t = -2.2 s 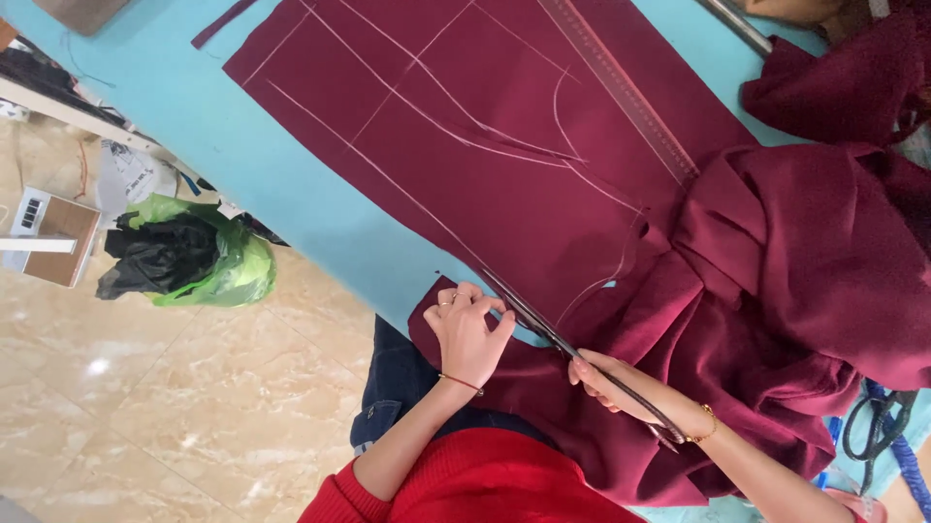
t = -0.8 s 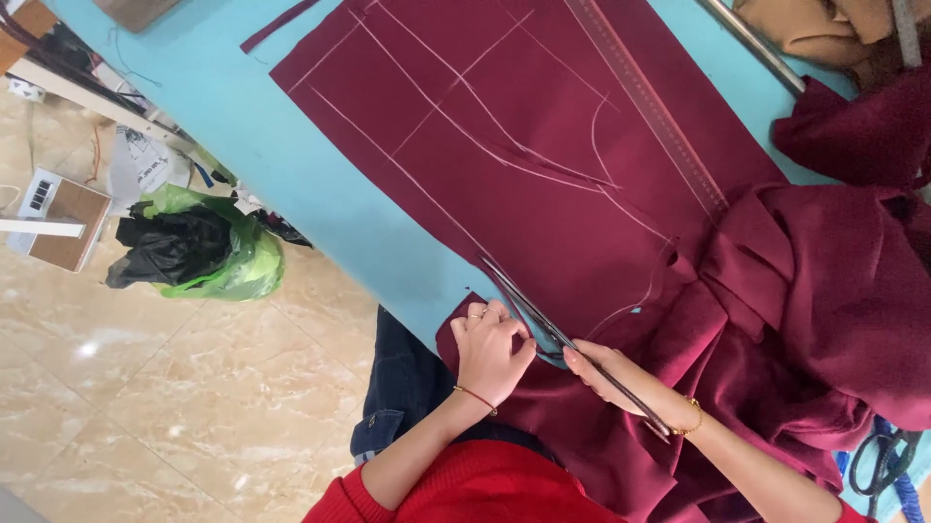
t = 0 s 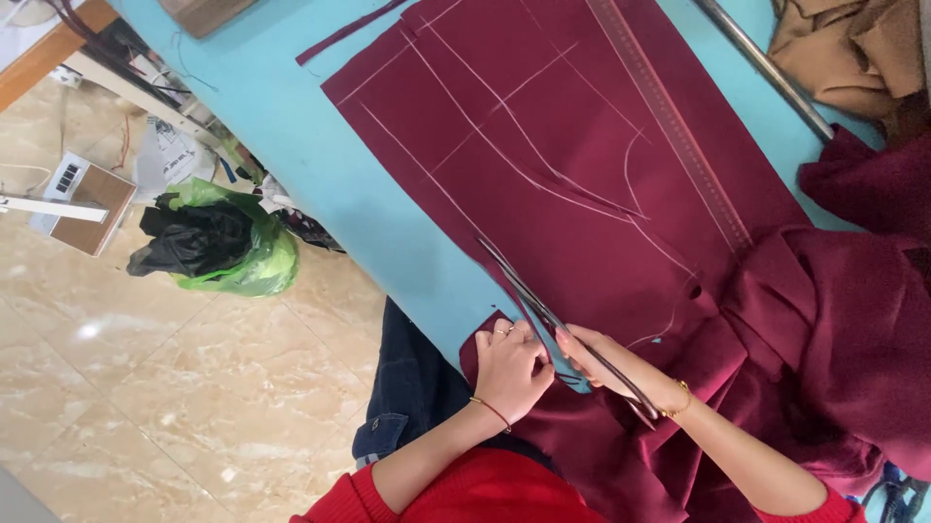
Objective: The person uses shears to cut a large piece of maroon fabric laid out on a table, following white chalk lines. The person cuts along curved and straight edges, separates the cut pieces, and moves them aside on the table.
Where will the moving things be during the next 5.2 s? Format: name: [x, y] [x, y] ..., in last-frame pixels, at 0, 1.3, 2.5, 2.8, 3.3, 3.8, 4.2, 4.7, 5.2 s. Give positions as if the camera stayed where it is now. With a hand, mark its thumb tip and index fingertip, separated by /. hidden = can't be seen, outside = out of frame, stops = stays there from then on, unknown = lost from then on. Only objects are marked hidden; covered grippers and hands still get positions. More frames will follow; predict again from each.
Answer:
large metal tailor's shears: [559, 324] [508, 265] [495, 253] [493, 248] [490, 246] [468, 222] stops
left hand: [553, 370]/[541, 368] [544, 362]/[539, 367] [401, 186]/[374, 168] [384, 162]/[370, 164] [408, 186]/[416, 211] [412, 188]/[410, 209] [412, 189]/[415, 207] [404, 176]/[406, 199] [396, 181]/[401, 199]
right hand: [553, 328]/[563, 360] [508, 272]/[531, 301] [492, 258]/[509, 287] [494, 254]/[510, 286] [490, 253]/[507, 282] [465, 226]/[481, 260] [462, 231]/[488, 259] [473, 232]/[472, 263] [467, 225]/[459, 254]

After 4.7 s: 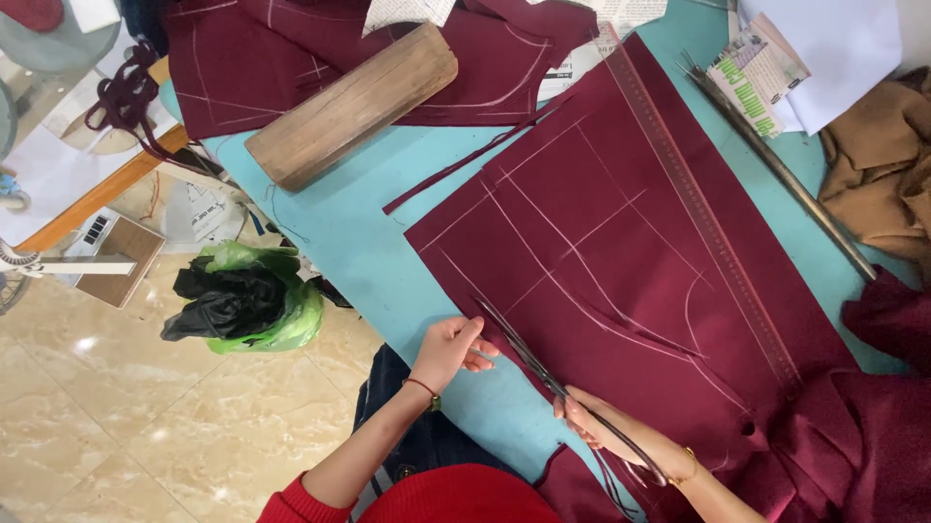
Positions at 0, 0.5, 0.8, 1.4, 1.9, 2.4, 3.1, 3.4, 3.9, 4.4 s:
large metal tailor's shears: [556, 388] [552, 381] [540, 371] [536, 364] [519, 345] [503, 326] [488, 312] [485, 326] [546, 477] [555, 512]
narrow maroon fabric offcut strip: [496, 340] [492, 338] [492, 337] [492, 336] [496, 338] [492, 332] [488, 327] [476, 326] [391, 350] [252, 320]
left hand: [483, 319]/[483, 341] [472, 321]/[478, 339] [474, 321]/[481, 335] [476, 320]/[482, 339] [479, 322]/[483, 341] [483, 325]/[487, 343] [482, 326]/[489, 345] [475, 340]/[481, 354] [334, 355]/[349, 361] [225, 345]/[220, 358]
right hand: [564, 404]/[557, 425] [556, 394]/[542, 411] [543, 388]/[540, 407] [534, 374]/[553, 397] [516, 352]/[537, 379] [497, 327]/[510, 361] [482, 316]/[501, 346] [474, 338]/[491, 363] [543, 500]/outside outside

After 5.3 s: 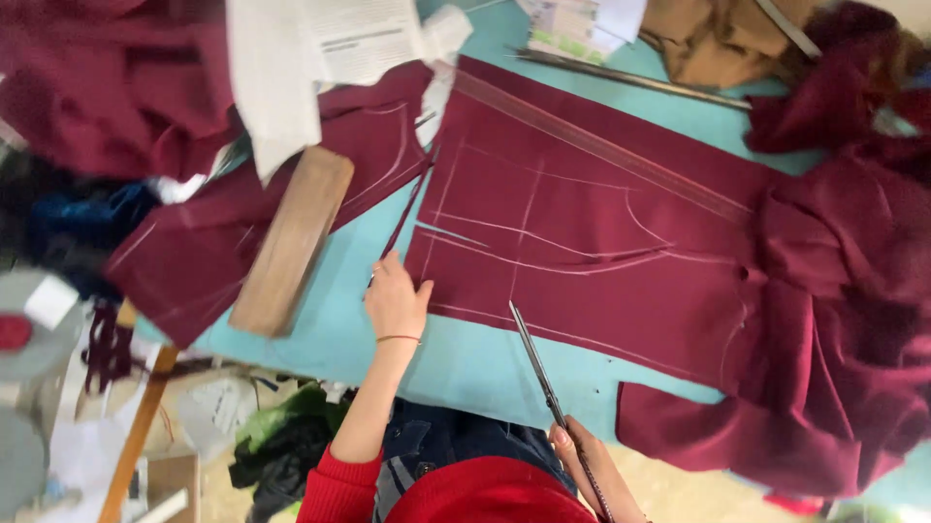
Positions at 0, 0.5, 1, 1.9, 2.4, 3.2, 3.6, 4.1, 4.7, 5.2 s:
large metal tailor's shears: [556, 410] [594, 436] [637, 447] [710, 437] [701, 400] [608, 302] [610, 272] [608, 261] [609, 267] [629, 287]
long curved maroon fabric panel: [575, 302] [564, 309] [503, 316] [594, 314] [541, 326] [504, 316] stops
left hand: [429, 282]/[393, 253] [417, 276]/[412, 275] [328, 312]/[317, 299] [513, 306]/[492, 284] [460, 331]/[448, 324] [576, 263]/[594, 247] [594, 252]/[607, 244] stops
right hand: [549, 425]/[550, 451] [585, 443]/[588, 479] [632, 453]/[639, 485] [716, 448]/[690, 465] [708, 403]/[678, 420] [629, 302]/[579, 300] [623, 265]/[578, 268] [623, 249]/[581, 259] [628, 260]/[585, 265] [644, 280]/[600, 288]

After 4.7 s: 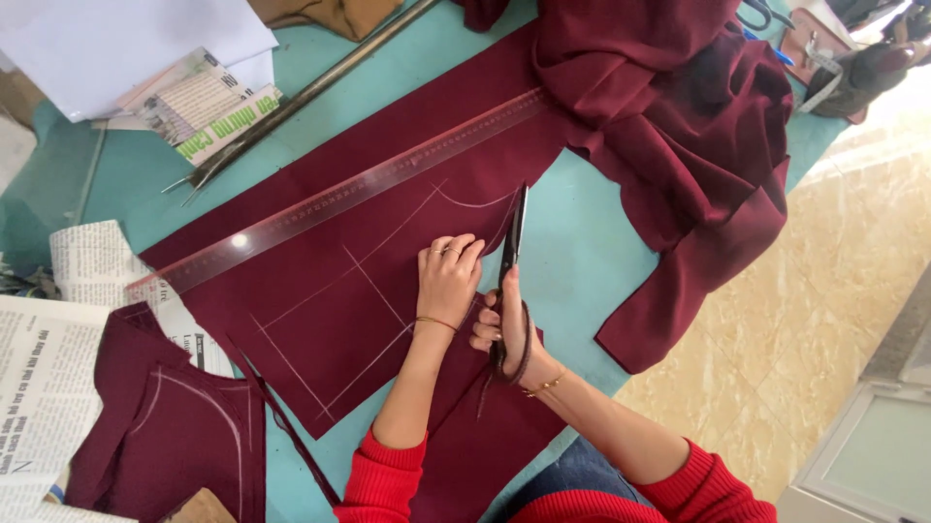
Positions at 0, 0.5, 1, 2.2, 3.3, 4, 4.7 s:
large metal tailor's shears: [508, 285] [537, 280] [625, 231] [607, 131] [589, 142] [588, 156] [577, 192]
left hand: [476, 259]/[483, 244] [482, 260]/[480, 245] [491, 245]/[483, 247] [530, 197]/[519, 189] [526, 189]/[522, 186] [520, 210]/[517, 200] [502, 233]/[502, 220]
right hand: [515, 265]/[488, 300] [542, 266]/[517, 301] [621, 218]/[628, 256] [620, 134]/[633, 146] [600, 151]/[617, 142] [591, 160]/[617, 155] [577, 196]/[611, 205]

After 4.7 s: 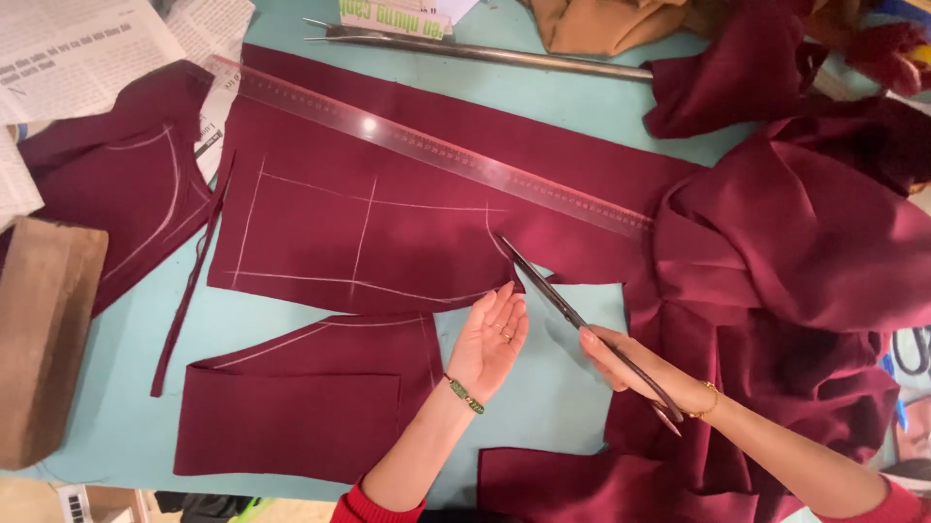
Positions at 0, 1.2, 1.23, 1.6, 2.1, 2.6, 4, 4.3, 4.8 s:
large metal tailor's shears: [582, 325] [528, 330] [527, 331] [512, 312] [510, 309] [514, 309] [593, 218] [580, 206] [588, 212]
left hand: [494, 293]/[509, 285] [465, 297]/[487, 292] [464, 297]/[485, 292] [459, 298]/[480, 293] [456, 299]/[478, 294] [456, 297]/[478, 292] [521, 269]/[501, 213] stops
right hand: [576, 328]/[597, 365] [524, 323]/[528, 371] [521, 324]/[524, 371] [506, 307]/[499, 347] [505, 303]/[502, 348] [512, 303]/[502, 347] [593, 226]/[590, 250] [589, 221]/[573, 237] [592, 227]/[590, 244]

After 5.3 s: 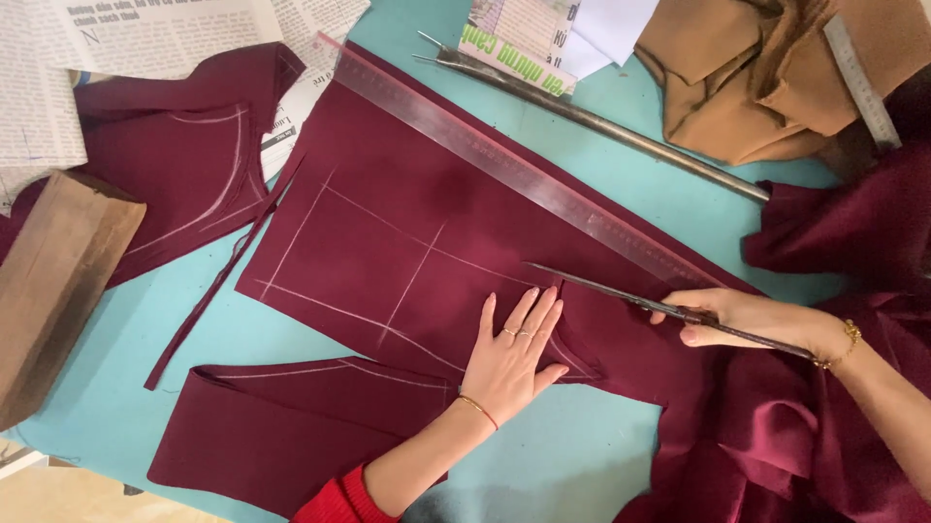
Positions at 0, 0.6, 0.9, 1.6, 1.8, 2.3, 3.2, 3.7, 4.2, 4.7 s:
large metal tailor's shears: [672, 311] [657, 307] [626, 302] [593, 290] [587, 288] [553, 278] [490, 258] [460, 238] [451, 231] [438, 226]
right hand: [674, 338]/[653, 331] [642, 324]/[676, 333] [616, 322]/[643, 326] [581, 306]/[614, 312] [573, 301]/[611, 307] [542, 290]/[572, 301] [484, 268]/[523, 288] [453, 247]/[487, 271] [443, 243]/[481, 263] [428, 236]/[466, 258]

